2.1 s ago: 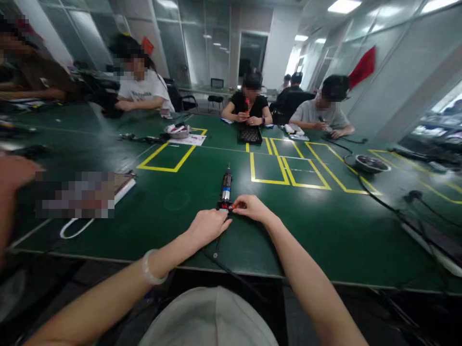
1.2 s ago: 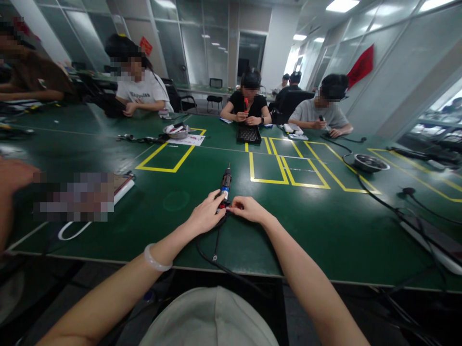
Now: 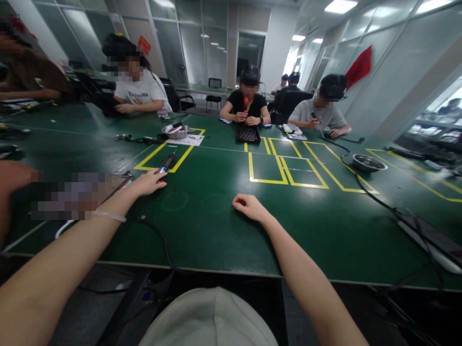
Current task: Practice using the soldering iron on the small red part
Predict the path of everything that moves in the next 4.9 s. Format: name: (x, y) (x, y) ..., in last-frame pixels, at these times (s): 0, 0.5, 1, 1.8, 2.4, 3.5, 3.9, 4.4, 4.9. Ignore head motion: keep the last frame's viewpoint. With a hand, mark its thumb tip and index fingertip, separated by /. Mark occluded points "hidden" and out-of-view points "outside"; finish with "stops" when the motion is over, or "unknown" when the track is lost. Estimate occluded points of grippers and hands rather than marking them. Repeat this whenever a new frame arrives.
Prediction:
black corded soldering iron tool: (166, 166) (164, 166) (159, 170) (159, 170) (160, 171) (221, 190) (221, 189) stops
small red part: hidden hidden (215, 195) (229, 209) (230, 204) (230, 205) (228, 206) (226, 207) hidden
left hand: (168, 183)/(167, 174) (163, 181)/(156, 177) (216, 193)/(220, 190) (224, 209)/(231, 194) (158, 189)/(149, 191) (227, 221)/(222, 221) (227, 221)/(222, 221) (224, 209)/(217, 201) (228, 211)/(228, 194)

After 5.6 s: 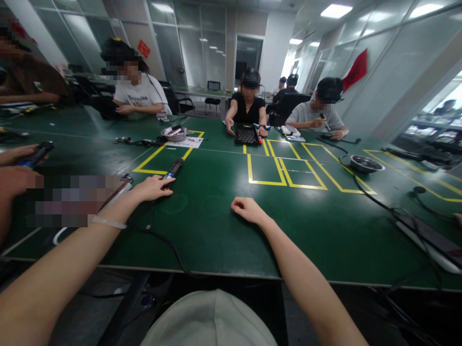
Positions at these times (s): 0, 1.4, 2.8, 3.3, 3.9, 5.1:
black corded soldering iron tool: hidden (156, 172) (173, 177) (221, 191) (224, 193) (221, 189)

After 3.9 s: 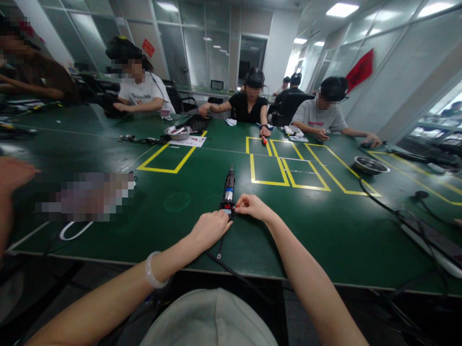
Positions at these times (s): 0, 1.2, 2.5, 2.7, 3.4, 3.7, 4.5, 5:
black corded soldering iron tool: (229, 191) (226, 188) (165, 165) (160, 170) (160, 170) (160, 170) (187, 179) (202, 184)
left hand: (231, 223)/(225, 224) (227, 210)/(227, 192) (162, 181)/(157, 179) (184, 180)/(183, 180) (231, 212)/(230, 212) (205, 200)/(204, 192) unknown
right hand: (234, 211)/(239, 207) (241, 205)/(235, 204) (238, 202)/(235, 203) (237, 202)/(235, 203) (231, 211)/(232, 208) (233, 209)/(236, 203) stops

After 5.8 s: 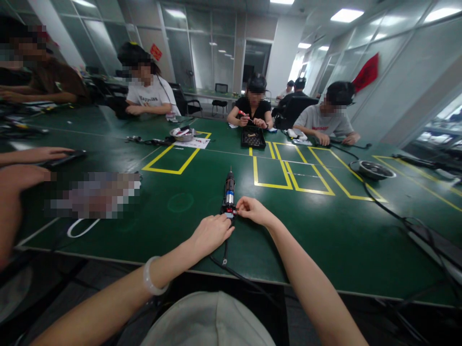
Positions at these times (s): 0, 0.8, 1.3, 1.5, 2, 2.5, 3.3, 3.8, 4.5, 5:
black corded soldering iron tool: (230, 194) (228, 190) (200, 179) (180, 170) (168, 166) (165, 170) (165, 170) (166, 171) (209, 186) (231, 193)
left hand: (233, 228)/(227, 229) (240, 214)/(235, 200) (201, 199)/(201, 185) (180, 188)/(179, 177) (168, 184)/(163, 176) (208, 186)/(208, 186) (233, 207)/(234, 201) (161, 191)/(150, 194) (220, 211)/(214, 213) (237, 226)/(231, 229)
right hand: (236, 214)/(238, 209) (240, 209)/(237, 207) (241, 207)/(239, 205) (240, 207)/(239, 206) (239, 206)/(239, 206) (239, 205)/(238, 206) (237, 210)/(239, 206) (237, 210)/(240, 205) (240, 210)/(242, 205) (241, 215)/(242, 209)

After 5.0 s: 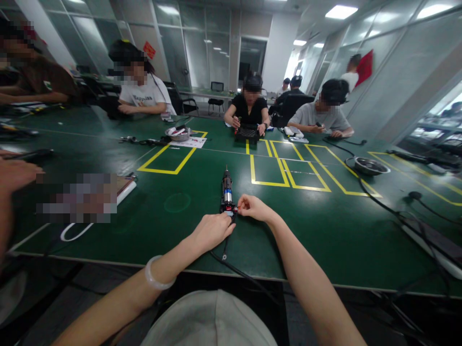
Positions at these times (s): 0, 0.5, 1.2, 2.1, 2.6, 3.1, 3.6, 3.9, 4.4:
black corded soldering iron tool: (227, 192) (228, 192) (229, 188) (171, 169) (168, 166) (162, 172) stops
small red part: (236, 209) (234, 209) hidden hidden hidden (227, 194) (232, 196) stops
left hand: (235, 225)/(228, 228) (236, 225)/(229, 229) (240, 213)/(234, 199) (171, 185)/(170, 174) (165, 182)/(157, 179) (229, 194)/(232, 192) (233, 202)/(236, 199) (223, 191)/(227, 180) (158, 191)/(145, 197)
right hand: (239, 214)/(239, 208) (239, 212)/(238, 206) (242, 211)/(236, 204) (243, 209)/(237, 204) (240, 207)/(236, 204) (238, 201)/(237, 203) (233, 202)/(236, 200) stops

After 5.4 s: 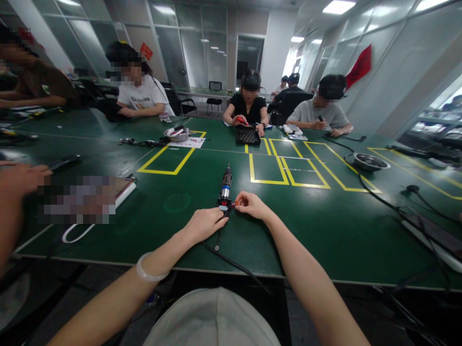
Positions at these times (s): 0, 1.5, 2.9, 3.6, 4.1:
black corded soldering iron tool: (226, 188) (225, 189) (164, 168) (160, 174) (160, 174)
small red part: (234, 203) (228, 203) hidden (221, 192) (231, 200)
left hand: (227, 219)/(221, 223) (230, 206)/(224, 189) (166, 186)/(162, 177) (223, 193)/(223, 188) (230, 204)/(231, 199)
right hand: (236, 209)/(237, 204) (239, 207)/(230, 205) (238, 203)/(232, 203) (237, 201)/(234, 202) (234, 198)/(235, 202)

